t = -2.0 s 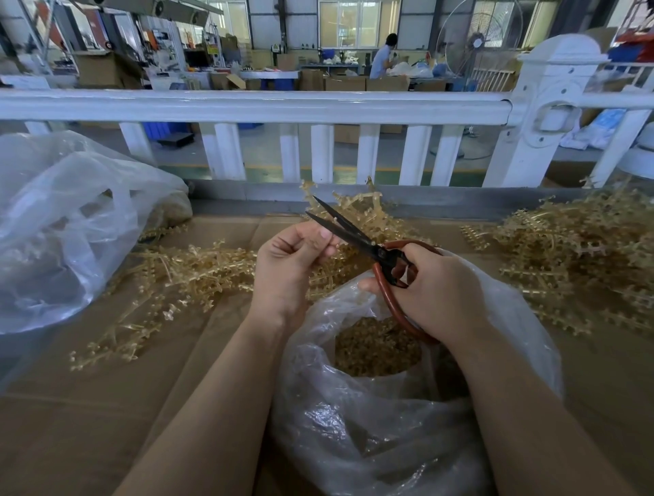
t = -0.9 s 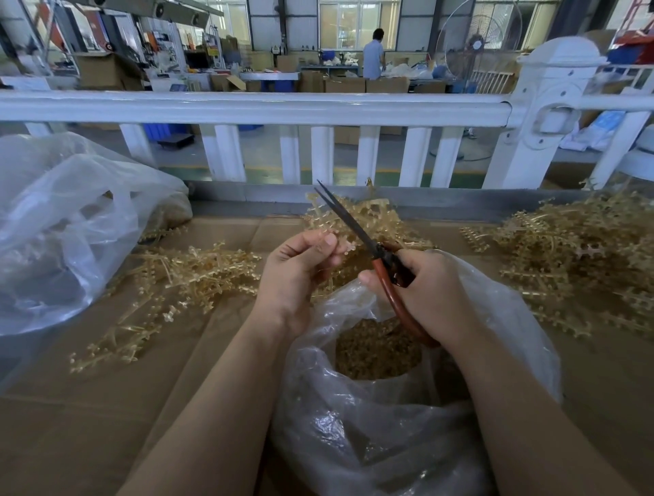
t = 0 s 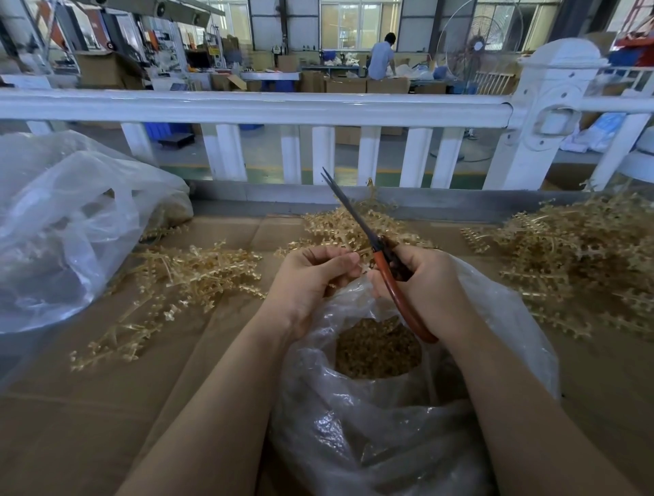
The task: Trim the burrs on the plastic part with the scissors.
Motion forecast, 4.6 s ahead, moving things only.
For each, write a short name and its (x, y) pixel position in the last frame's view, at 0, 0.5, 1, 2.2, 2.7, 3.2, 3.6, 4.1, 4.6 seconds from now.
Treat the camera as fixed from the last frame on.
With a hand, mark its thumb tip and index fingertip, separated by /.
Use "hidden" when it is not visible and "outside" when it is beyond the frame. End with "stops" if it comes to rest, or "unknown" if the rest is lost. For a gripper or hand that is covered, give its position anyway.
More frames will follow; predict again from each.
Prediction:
golden plastic sprig: (360, 256) (339, 245) (333, 244) (333, 234) (362, 254) (359, 253) (336, 246) (339, 237) (338, 236)
left hand: (358, 259)/(356, 264) (329, 240)/(319, 233) (322, 242)/(318, 226) (324, 235)/(315, 222) (356, 262)/(356, 250) (354, 251)/(354, 256) (330, 241)/(334, 251) (340, 244)/(341, 246) (337, 243)/(339, 243)
right hand: (364, 274)/(371, 272) (356, 280)/(385, 271) (350, 285)/(379, 270) (354, 280)/(383, 279) (362, 266)/(370, 266) (362, 266)/(376, 270) (354, 283)/(386, 277) (357, 278)/(388, 273) (357, 278)/(384, 269)

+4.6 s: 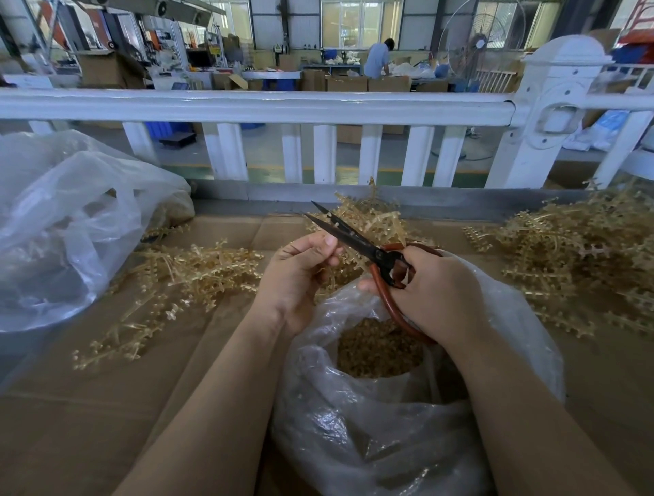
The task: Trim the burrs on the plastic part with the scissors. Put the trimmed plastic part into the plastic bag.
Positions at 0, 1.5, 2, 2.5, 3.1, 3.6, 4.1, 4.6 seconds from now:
red-handled scissors: (380, 256) (378, 257) (380, 258) (376, 264) (392, 241) (405, 238) (390, 245) (380, 253)
golden plastic sprig: (340, 235) (343, 239) (334, 234) (333, 238) (364, 257) (362, 258) (375, 278) (351, 266)
left hand: (339, 241)/(341, 242) (342, 243)/(346, 250) (322, 236)/(326, 235) (315, 235)/(321, 238) (351, 251)/(351, 249) (339, 231)/(340, 249) (370, 271)/(367, 283) (340, 243)/(339, 256)
right hand: (359, 277)/(385, 267) (355, 280)/(385, 277) (358, 281)/(384, 271) (354, 285)/(396, 289) (366, 266)/(375, 267) (385, 263)/(391, 275) (378, 267)/(381, 274) (365, 266)/(374, 275)

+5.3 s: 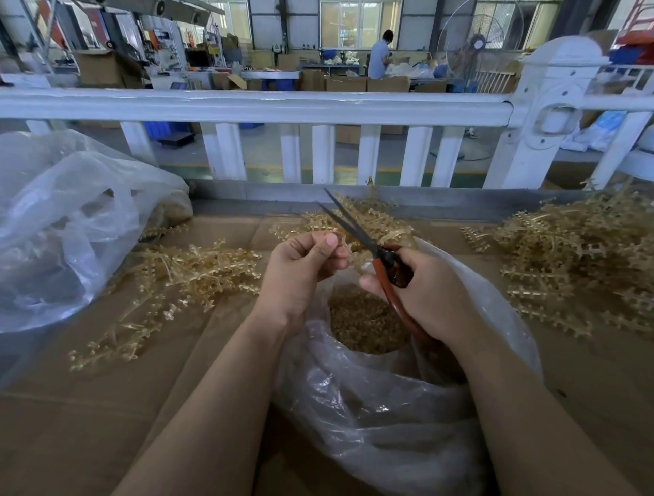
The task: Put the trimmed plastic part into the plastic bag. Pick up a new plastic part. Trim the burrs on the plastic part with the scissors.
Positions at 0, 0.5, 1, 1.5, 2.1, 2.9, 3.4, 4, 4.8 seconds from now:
red-handled scissors: (380, 254) (380, 260) (381, 261) (381, 260) (380, 260) (381, 251) (406, 231) (421, 228) (424, 223)
golden plastic sprig: (349, 253) (356, 258) (355, 257) (355, 257) (352, 254) (359, 257) (364, 254) (370, 249) (372, 246)
left hand: (333, 239)/(343, 250) (333, 244)/(345, 249) (324, 244)/(339, 242) (326, 244)/(340, 245) (325, 242)/(335, 248) (339, 240)/(347, 249) (336, 239)/(345, 244) (335, 234)/(346, 242) (354, 247)/(359, 254)
right hand: (359, 278)/(373, 268) (354, 286)/(379, 266) (362, 280)/(382, 262) (358, 280)/(384, 266) (358, 277)/(382, 268) (360, 275)/(369, 278) (378, 272)/(384, 265) (381, 268)/(388, 257) (383, 249)/(390, 251)

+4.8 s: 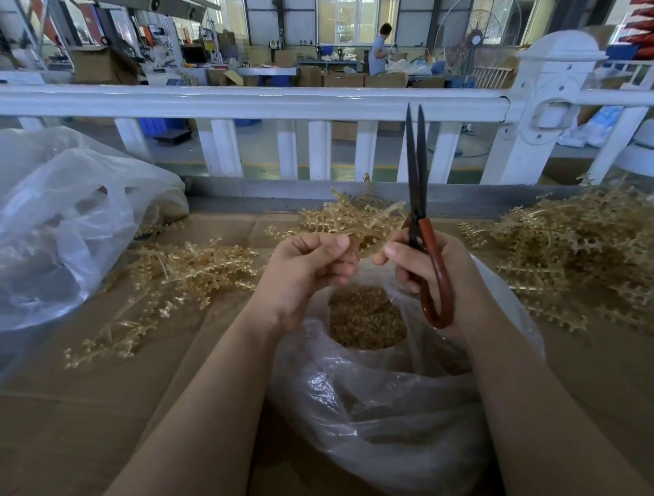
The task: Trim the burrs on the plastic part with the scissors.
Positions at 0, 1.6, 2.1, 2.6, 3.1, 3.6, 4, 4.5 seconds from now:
red-handled scissors: (420, 220) (404, 231) (420, 219) (382, 249) (375, 257) stops
golden plastic sprig: (368, 243) (369, 260) (337, 219) (321, 217) (312, 215) (314, 214) (312, 214) (323, 218)
left hand: (350, 244)/(355, 251) (354, 293)/(362, 294) (343, 249)/(353, 232) (340, 239)/(340, 228) (332, 239)/(332, 232) (332, 240)/(332, 228) (334, 238)/(332, 226) (336, 250)/(340, 247)
right hand: (379, 246)/(386, 248) (396, 246)/(394, 246) (388, 236)/(390, 246) (360, 267)/(372, 265) (353, 279)/(370, 255) (356, 278)/(374, 255) (354, 278)/(372, 259) (359, 275)/(384, 261)

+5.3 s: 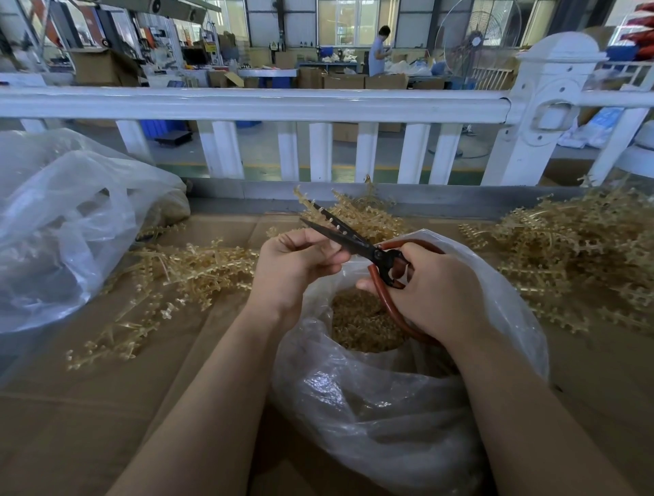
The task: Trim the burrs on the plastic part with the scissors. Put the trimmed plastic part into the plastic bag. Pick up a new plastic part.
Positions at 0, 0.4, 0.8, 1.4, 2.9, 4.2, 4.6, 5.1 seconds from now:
red-handled scissors: (379, 256) (377, 253) (376, 254) (375, 255) (396, 230) (378, 251) stops
golden plastic sprig: (325, 219) (328, 219) (330, 219) (325, 221) (356, 251) (337, 238) (337, 237) (343, 243)
left hand: (337, 247)/(345, 246) (344, 248)/(351, 247) (348, 250)/(354, 247) (345, 245)/(346, 239) (358, 243)/(359, 251) (333, 234)/(342, 243) (338, 234)/(341, 249) (344, 241)/(343, 256)
right hand: (359, 276)/(386, 267) (359, 274)/(384, 261) (356, 275)/(380, 264) (356, 280)/(367, 261) (375, 257)/(378, 265) (357, 275)/(380, 261) stops

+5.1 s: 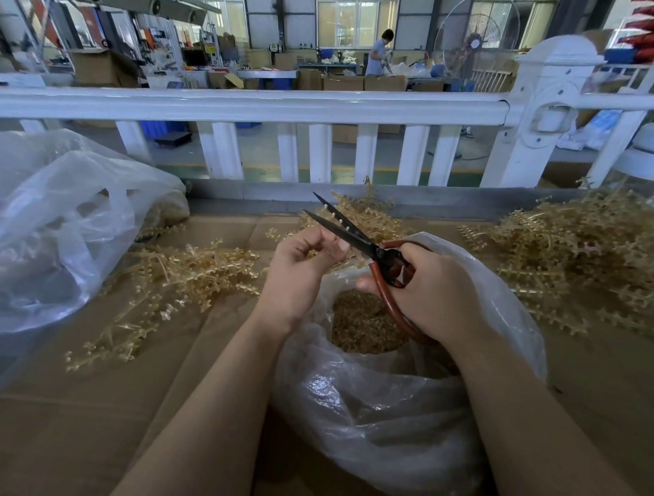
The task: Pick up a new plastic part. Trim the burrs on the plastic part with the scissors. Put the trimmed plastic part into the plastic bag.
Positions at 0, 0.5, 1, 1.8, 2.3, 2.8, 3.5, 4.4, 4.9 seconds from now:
red-handled scissors: (379, 254) (379, 255) (381, 252) (379, 254) (380, 253) (380, 252) (377, 254) (376, 248) (385, 240)
golden plastic sprig: (343, 243) (342, 238) (343, 240) (343, 242) (346, 245) (347, 249) (344, 251) (344, 250) (359, 262)
left hand: (345, 241)/(344, 256) (327, 233)/(337, 235) (339, 235)/(347, 239) (342, 235)/(350, 237) (345, 240)/(352, 239) (348, 241)/(355, 243) (335, 232)/(345, 235) (329, 233)/(340, 234) (353, 242)/(355, 243)
right hand: (357, 276)/(378, 264) (357, 278)/(374, 260) (356, 274)/(380, 263) (358, 279)/(371, 261) (357, 282)/(376, 256) (355, 278)/(375, 261) (353, 283)/(375, 263) (355, 281)/(374, 268) (366, 267)/(368, 269)

